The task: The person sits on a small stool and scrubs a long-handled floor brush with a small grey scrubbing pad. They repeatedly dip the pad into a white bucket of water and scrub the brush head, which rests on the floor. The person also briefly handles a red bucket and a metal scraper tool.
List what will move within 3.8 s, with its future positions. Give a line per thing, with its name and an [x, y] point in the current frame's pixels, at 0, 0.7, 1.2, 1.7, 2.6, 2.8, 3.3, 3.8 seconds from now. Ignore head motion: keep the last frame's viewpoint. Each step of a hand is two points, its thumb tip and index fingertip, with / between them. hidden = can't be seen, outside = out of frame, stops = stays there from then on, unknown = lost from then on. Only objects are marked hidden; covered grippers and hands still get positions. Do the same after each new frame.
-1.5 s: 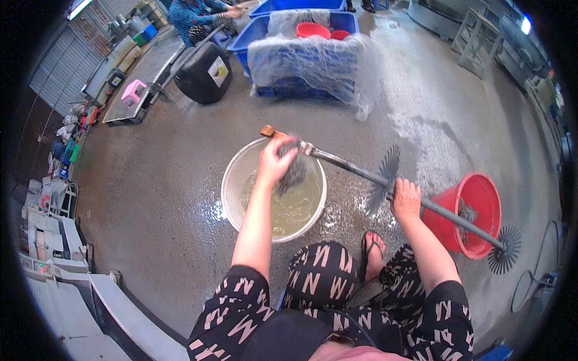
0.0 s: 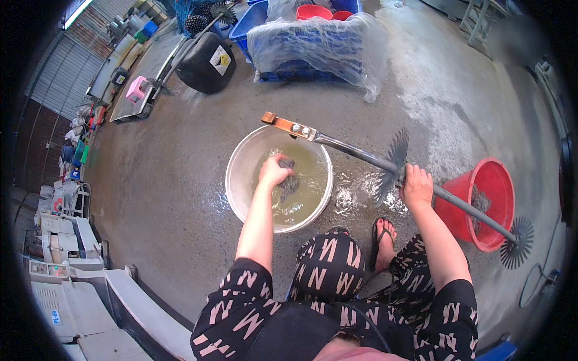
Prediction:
grey steel wool scrubbing pad: [286, 176] [300, 132] [305, 120] [303, 159] [305, 195] [305, 191] [310, 190] [311, 192]
left hand: [292, 175]/[286, 160] [301, 136]/[305, 123] [310, 135]/[314, 122] [310, 169]/[300, 148] [303, 190]/[297, 178] [303, 188]/[297, 176] [305, 185]/[300, 171] [308, 188]/[304, 176]
right hand: [409, 179]/[409, 168] [411, 182]/[413, 169] [450, 278]/[438, 272] unknown

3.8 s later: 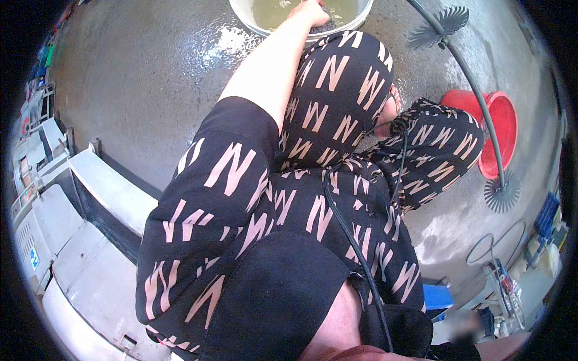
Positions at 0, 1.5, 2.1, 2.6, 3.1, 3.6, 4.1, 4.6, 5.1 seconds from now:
long metal rod with spiked discs and copper hook: [445, 40] [445, 40] [440, 44] [429, 55] [429, 48] [426, 44] [422, 40] [407, 19] [413, 21]
grey steel wool scrubbing pad: [324, 22] [324, 25] [322, 23] [299, 16] [294, 44] outside outside outside outside
left hand: [323, 15]/[319, 4] [324, 22]/[325, 9] [324, 29]/[323, 11] [301, 18]/[305, 3] [295, 48]/[293, 39] outside outside outside [262, 24]/[270, 5]

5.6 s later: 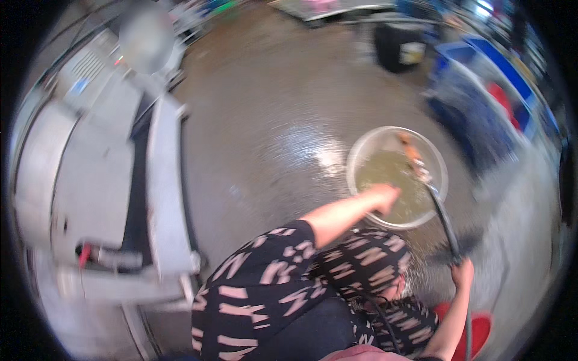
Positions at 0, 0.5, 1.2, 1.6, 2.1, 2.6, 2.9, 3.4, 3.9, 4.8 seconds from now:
grey steel wool scrubbing pad: [392, 199] [397, 199] [399, 184] [400, 173] [427, 184] [406, 190] [380, 186] [419, 157] [426, 166] [433, 164]
left hand: [382, 212]/[394, 195] [387, 221]/[400, 204] [376, 227]/[379, 218] [406, 181]/[411, 163] [427, 189]/[433, 177] [400, 196]/[413, 187] [366, 205]/[382, 184] [418, 165]/[425, 145] [422, 175]/[430, 163] [430, 169]/[437, 157]

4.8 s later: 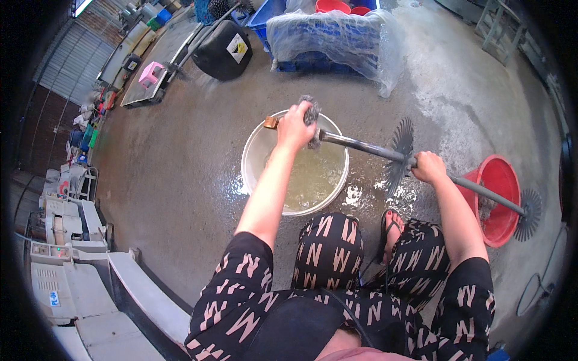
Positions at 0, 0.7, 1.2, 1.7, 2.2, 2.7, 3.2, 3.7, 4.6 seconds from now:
grey steel wool scrubbing pad: [310, 117] [300, 180] [304, 134] [309, 131] [304, 126] [294, 166] [300, 124] [302, 118] [298, 170]
left hand: [312, 123]/[308, 109] [300, 186]/[306, 170] [304, 149]/[305, 134] [309, 146]/[309, 132] [307, 139]/[306, 124] [294, 180]/[297, 168] [304, 136]/[298, 116] [310, 129]/[302, 116] [305, 174]/[306, 155]

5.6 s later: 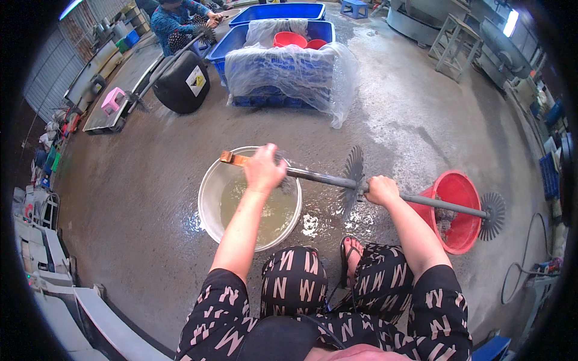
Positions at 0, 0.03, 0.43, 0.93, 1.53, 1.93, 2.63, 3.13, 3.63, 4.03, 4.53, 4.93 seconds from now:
grey steel wool scrubbing pad: [280, 170] [276, 167] [283, 170] [254, 205] [261, 152] [245, 147] [260, 148] [253, 203] [251, 146] [251, 156] [251, 158] [312, 162]
left hand: [283, 160]/[275, 149] [282, 159]/[274, 149] [291, 168]/[283, 156] [259, 210]/[255, 198] [266, 165]/[258, 148] [254, 163]/[246, 148] [263, 164]/[263, 148] [254, 214]/[255, 198] [259, 163]/[250, 145] [254, 163]/[249, 147] [258, 171]/[253, 155] [302, 173]/[309, 159]

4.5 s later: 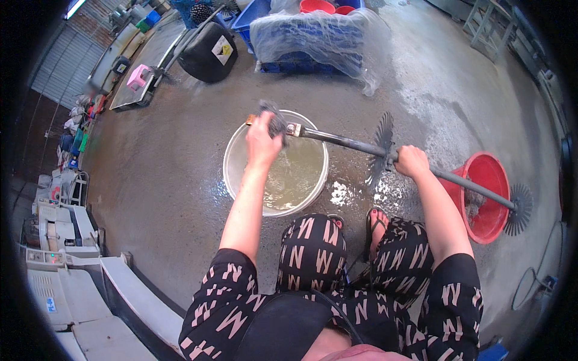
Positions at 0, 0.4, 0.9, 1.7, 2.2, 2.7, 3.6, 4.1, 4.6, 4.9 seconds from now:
grey steel wool scrubbing pad: [275, 122] [338, 126] [255, 95] [285, 129] [280, 155] [286, 181] [272, 132] stops
left hand: [282, 134]/[277, 119] [328, 138]/[335, 123] [266, 103]/[252, 93] [286, 137]/[282, 121] [285, 165]/[280, 149] [289, 185]/[287, 167] [286, 131]/[275, 125] [281, 130]/[270, 125] stops

